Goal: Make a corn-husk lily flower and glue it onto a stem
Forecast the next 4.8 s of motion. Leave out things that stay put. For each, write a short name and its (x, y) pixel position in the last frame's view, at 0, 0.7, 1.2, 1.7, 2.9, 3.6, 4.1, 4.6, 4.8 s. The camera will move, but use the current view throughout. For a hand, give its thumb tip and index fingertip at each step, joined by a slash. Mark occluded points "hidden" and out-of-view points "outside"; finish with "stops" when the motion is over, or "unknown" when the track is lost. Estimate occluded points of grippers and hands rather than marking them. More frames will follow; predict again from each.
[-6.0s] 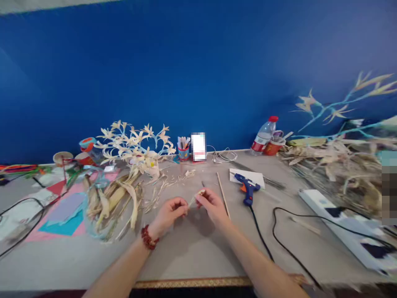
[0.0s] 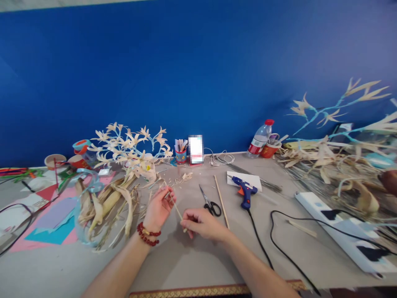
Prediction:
thin corn husk strip: (178, 213) (181, 195) (181, 195) (175, 190) (177, 195) (190, 207) (194, 206) stops
black-handled scissors: (208, 203) (209, 203) (208, 202) (192, 204) (205, 208) (200, 209) stops
left hand: (170, 188)/(169, 189) (183, 196)/(180, 200) (184, 197)/(180, 199) (177, 192)/(175, 195) (178, 194)/(178, 198) (192, 208)/(191, 213) stops
right hand: (180, 223)/(187, 230) (216, 209)/(218, 204) (217, 207)/(220, 207) (191, 208)/(197, 210) (207, 212)/(214, 209) (193, 208)/(191, 212) (199, 198)/(205, 214) (203, 195)/(211, 210) (195, 205)/(198, 208)

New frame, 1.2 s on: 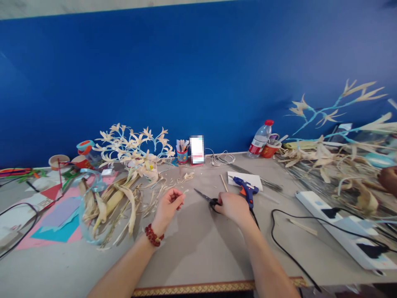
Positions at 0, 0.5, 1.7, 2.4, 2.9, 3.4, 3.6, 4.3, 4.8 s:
thin corn husk strip: (183, 194) (177, 189) (179, 193) (192, 205) (195, 204) (196, 203) (198, 203) (198, 205) (203, 202)
black-handled scissors: (210, 200) (194, 201) (206, 206) (202, 205) stops
left hand: (186, 195)/(182, 198) (179, 191)/(177, 194) (181, 193)/(180, 197) (194, 206)/(193, 211) (193, 204)/(192, 209) (193, 203)/(193, 210) (193, 203)/(192, 209) (195, 206)/(194, 212) (195, 206)/(195, 213)
right hand: (218, 206)/(221, 206) (193, 206)/(199, 208) (208, 211)/(215, 208) (195, 206)/(193, 210) (201, 196)/(207, 212) (204, 193)/(212, 208) (197, 203)/(200, 206) (201, 197)/(210, 212) (201, 197)/(207, 212)

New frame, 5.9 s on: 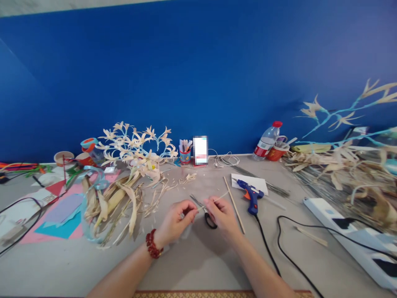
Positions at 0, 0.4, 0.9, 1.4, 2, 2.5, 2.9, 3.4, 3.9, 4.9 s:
thin corn husk strip: (205, 207) (216, 199) (213, 202) (206, 204) (198, 205) (196, 204) (191, 205) (190, 209) stops
left hand: (197, 210)/(196, 216) (187, 210)/(189, 213) (192, 211)/(192, 216) (196, 209)/(195, 217) (189, 207)/(193, 208) (184, 207)/(189, 210) (185, 206)/(191, 206) (190, 206)/(190, 207) (189, 207)/(189, 208) (192, 207)/(193, 206)
right hand: (205, 199)/(212, 213) (206, 196)/(213, 220) (206, 195)/(211, 217) (205, 196)/(207, 214) (198, 202)/(201, 214) (200, 205)/(195, 206) (195, 207)/(193, 209) (193, 211)/(192, 214) (194, 210)/(192, 210) (196, 208)/(195, 204)

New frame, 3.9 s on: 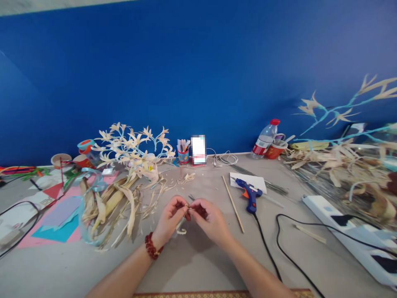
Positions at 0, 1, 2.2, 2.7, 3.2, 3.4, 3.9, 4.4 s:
right hand: (191, 211)/(189, 210) (194, 209)/(192, 204) (196, 208)/(191, 210) (194, 209)/(193, 211) (193, 206)/(195, 209) (194, 205)/(196, 208) (192, 207)/(195, 211) (200, 199)/(201, 203)

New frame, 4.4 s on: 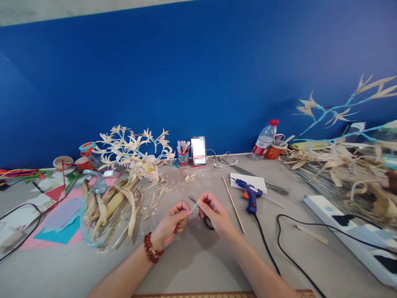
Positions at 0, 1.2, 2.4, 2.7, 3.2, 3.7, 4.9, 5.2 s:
left hand: (191, 211)/(187, 214) (191, 208)/(189, 214) (186, 209)/(188, 208) (186, 209)/(192, 206) (188, 209)/(188, 210) stops
right hand: (199, 200)/(201, 204) (194, 206)/(193, 208) (199, 202)/(200, 207) (197, 204)/(198, 208) (193, 211)/(192, 214) (192, 213)/(190, 212) (192, 214)/(197, 215) (196, 211)/(200, 211)

